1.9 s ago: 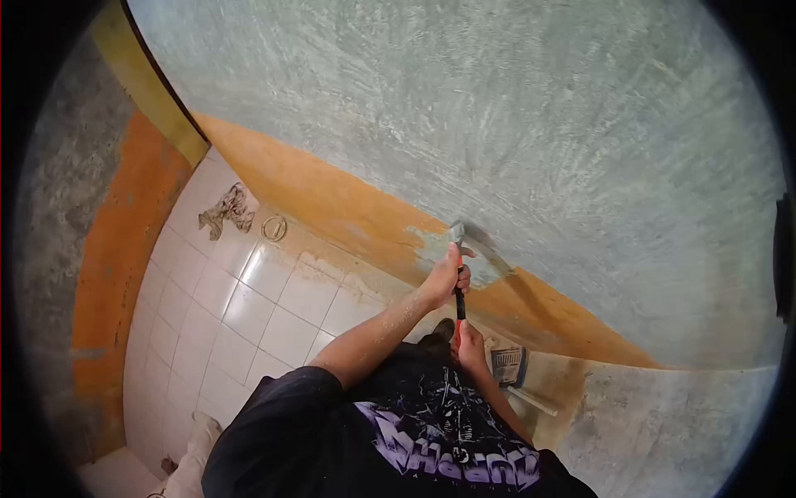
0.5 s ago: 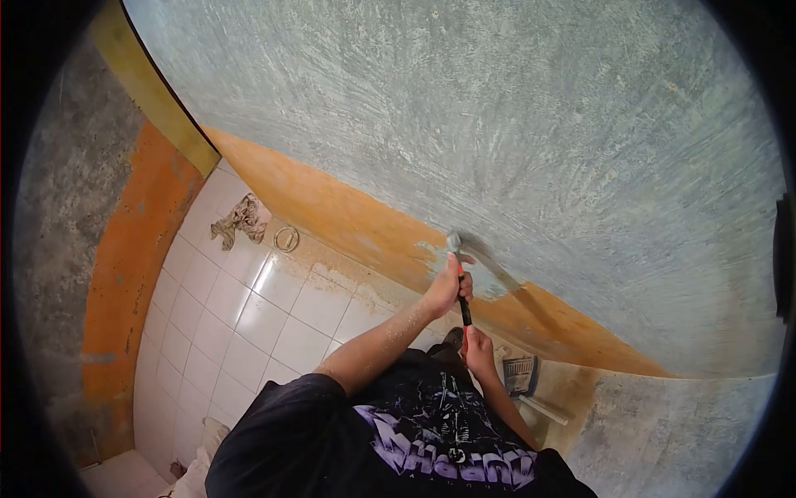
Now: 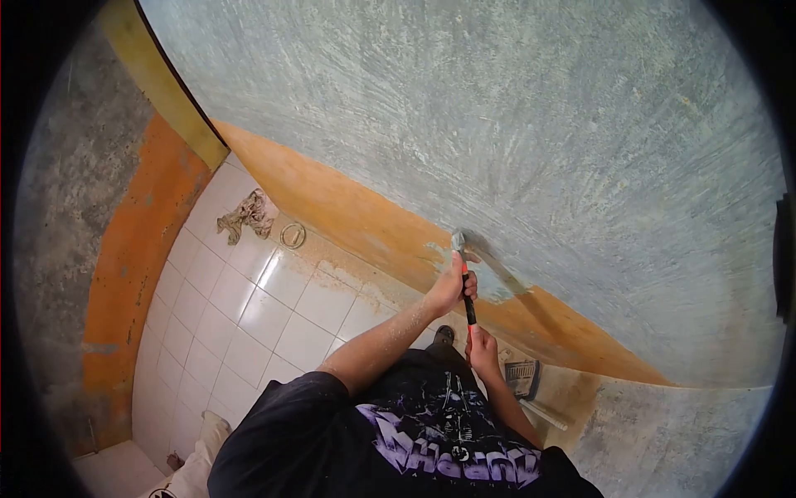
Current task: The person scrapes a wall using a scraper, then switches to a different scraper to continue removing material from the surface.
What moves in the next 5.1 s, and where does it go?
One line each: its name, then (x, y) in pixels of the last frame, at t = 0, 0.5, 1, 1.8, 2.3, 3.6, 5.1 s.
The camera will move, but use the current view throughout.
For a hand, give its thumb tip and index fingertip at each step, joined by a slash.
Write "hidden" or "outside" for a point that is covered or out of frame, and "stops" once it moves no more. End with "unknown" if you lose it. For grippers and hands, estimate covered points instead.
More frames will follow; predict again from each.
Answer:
long scraper with black and orange handle: (466, 294) (450, 286) (452, 287) (437, 277) (430, 274) (484, 320) (401, 253)
left hand: (455, 248)/(477, 262) (438, 238)/(462, 250) (437, 239)/(462, 252) (419, 230)/(444, 243) (412, 224)/(438, 237) (487, 286)/(487, 288) (394, 224)/(400, 225)
right hand: (475, 324)/(469, 343) (462, 313)/(459, 333) (460, 317)/(454, 336) (449, 309)/(446, 330) (439, 302)/(438, 323) (492, 353)/(480, 361) (412, 293)/(409, 303)

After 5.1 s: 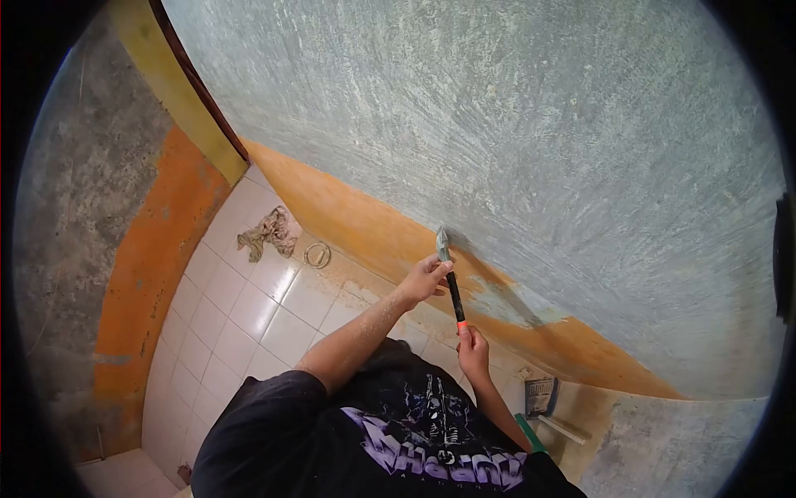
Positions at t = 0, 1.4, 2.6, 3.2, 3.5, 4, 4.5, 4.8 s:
long scraper with black and orange handle: (454, 290) (443, 283) (437, 280) (423, 275) (417, 269) (408, 263) stops
left hand: (451, 263)/(453, 263) (439, 255)/(443, 259) (434, 255)/(437, 259) (419, 248)/(423, 251) (414, 241)/(418, 247) (402, 233)/(405, 239) (402, 233)/(407, 241) (406, 237)/(411, 246)
right hand: (463, 328)/(458, 336) (453, 322)/(451, 331) (448, 322)/(446, 331) (431, 314)/(431, 324) (429, 310)/(429, 321) (419, 300)/(420, 312) (412, 303)/(413, 319) (414, 303)/(415, 319)

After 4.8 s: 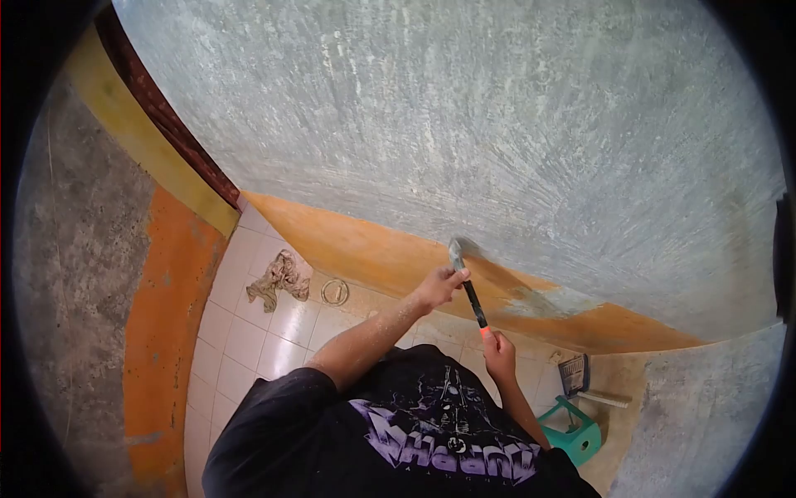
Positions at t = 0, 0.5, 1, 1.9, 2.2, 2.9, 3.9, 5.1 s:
long scraper with black and orange handle: (473, 296) (450, 287) (441, 288) (476, 300) (475, 300) (466, 294) stops
left hand: (467, 272)/(467, 277) (443, 261)/(446, 268) (435, 263)/(438, 272) (470, 278)/(472, 279) (469, 277)/(469, 279) (459, 271)/(459, 271) (446, 265)/(449, 268) (455, 270)/(456, 272)
right hand: (484, 330)/(485, 343) (467, 321)/(469, 334) (459, 327)/(455, 335) (489, 334)/(482, 337) (485, 333)/(480, 337) (480, 327)/(475, 331) (472, 323)/(469, 327) (477, 327)/(474, 331)

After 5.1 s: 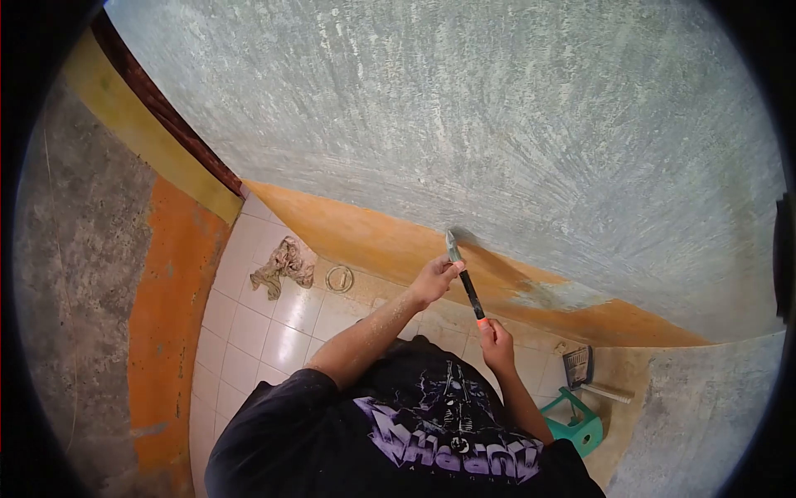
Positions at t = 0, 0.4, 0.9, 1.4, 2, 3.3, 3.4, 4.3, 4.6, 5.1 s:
long scraper with black and orange handle: (469, 289) (464, 288) (453, 285) (446, 282) (436, 275) (434, 278) (430, 275) (412, 272) (451, 284) (460, 284)
left hand: (463, 263)/(464, 265) (458, 261)/(460, 262) (446, 256)/(448, 257) (438, 253)/(441, 254) (428, 249)/(433, 252) (424, 249)/(430, 256) (419, 248)/(425, 254) (404, 243)/(412, 251) (444, 255)/(450, 262) (452, 255)/(456, 261)
right hand: (484, 322)/(481, 326) (477, 322)/(475, 326) (466, 318)/(463, 323) (459, 315)/(458, 321) (452, 311)/(449, 316) (449, 314)/(445, 321) (439, 310)/(438, 316) (424, 310)/(421, 316) (464, 321)/(459, 326) (475, 318)/(469, 324)

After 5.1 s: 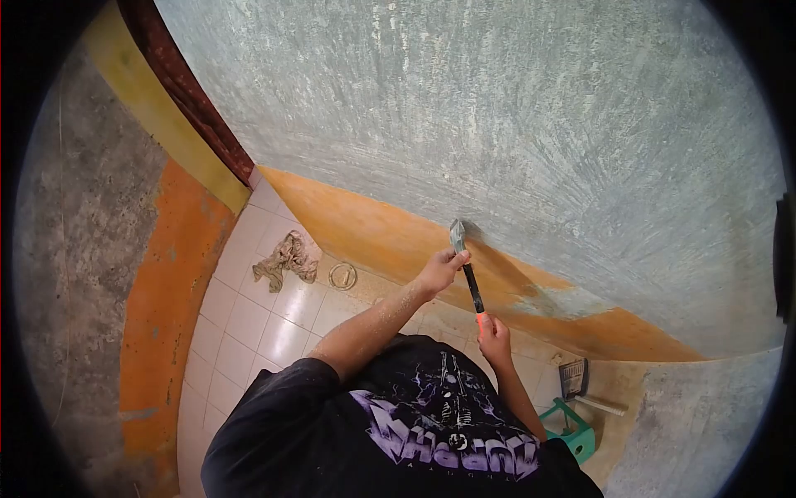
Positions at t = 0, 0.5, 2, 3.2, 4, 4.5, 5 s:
long scraper with black and orange handle: (471, 281) (465, 281) (446, 270) (392, 245) (397, 255) stops
left hand: (466, 253)/(468, 259) (460, 252)/(463, 257) (440, 240)/(444, 243) (381, 216)/(389, 222) (391, 226)/(398, 236) stops
right hand: (484, 316)/(477, 322) (477, 315)/(473, 322) (460, 304)/(458, 313) (406, 277)/(408, 286) (406, 291)/(403, 302) stops

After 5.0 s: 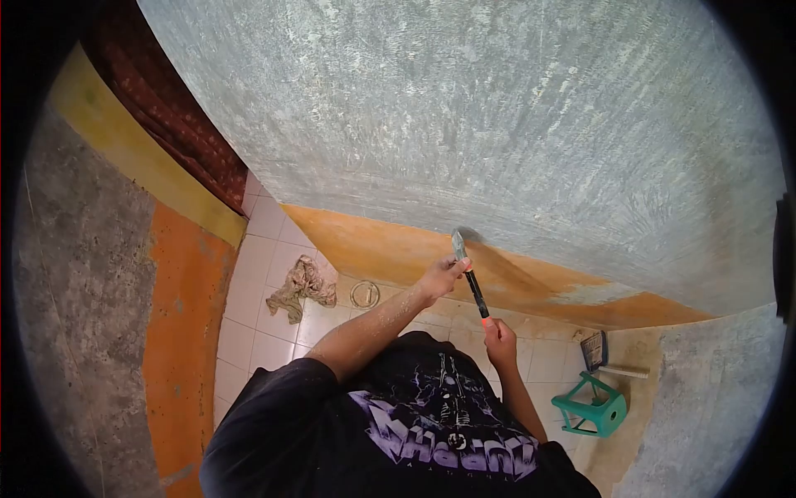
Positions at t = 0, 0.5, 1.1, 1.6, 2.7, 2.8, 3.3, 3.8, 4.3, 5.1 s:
long scraper with black and orange handle: (475, 288) (470, 283) (466, 284) (450, 280) (464, 284) (465, 283) (448, 276) (432, 273) (409, 266) (458, 280)
left hand: (467, 261)/(469, 267) (463, 257)/(464, 266) (456, 257)/(458, 263) (442, 252)/(447, 258) (457, 257)/(458, 265) (458, 258)/(460, 265) (435, 250)/(441, 258) (419, 246)/(425, 251) (392, 239)/(401, 244) (446, 253)/(450, 256)
right hand: (488, 321)/(484, 329) (488, 316)/(483, 325) (482, 315)/(479, 327) (467, 313)/(465, 321) (477, 320)/(473, 330) (481, 316)/(478, 328) (468, 309)/(466, 318) (453, 304)/(452, 315) (430, 297)/(433, 308) (477, 314)/(471, 320)

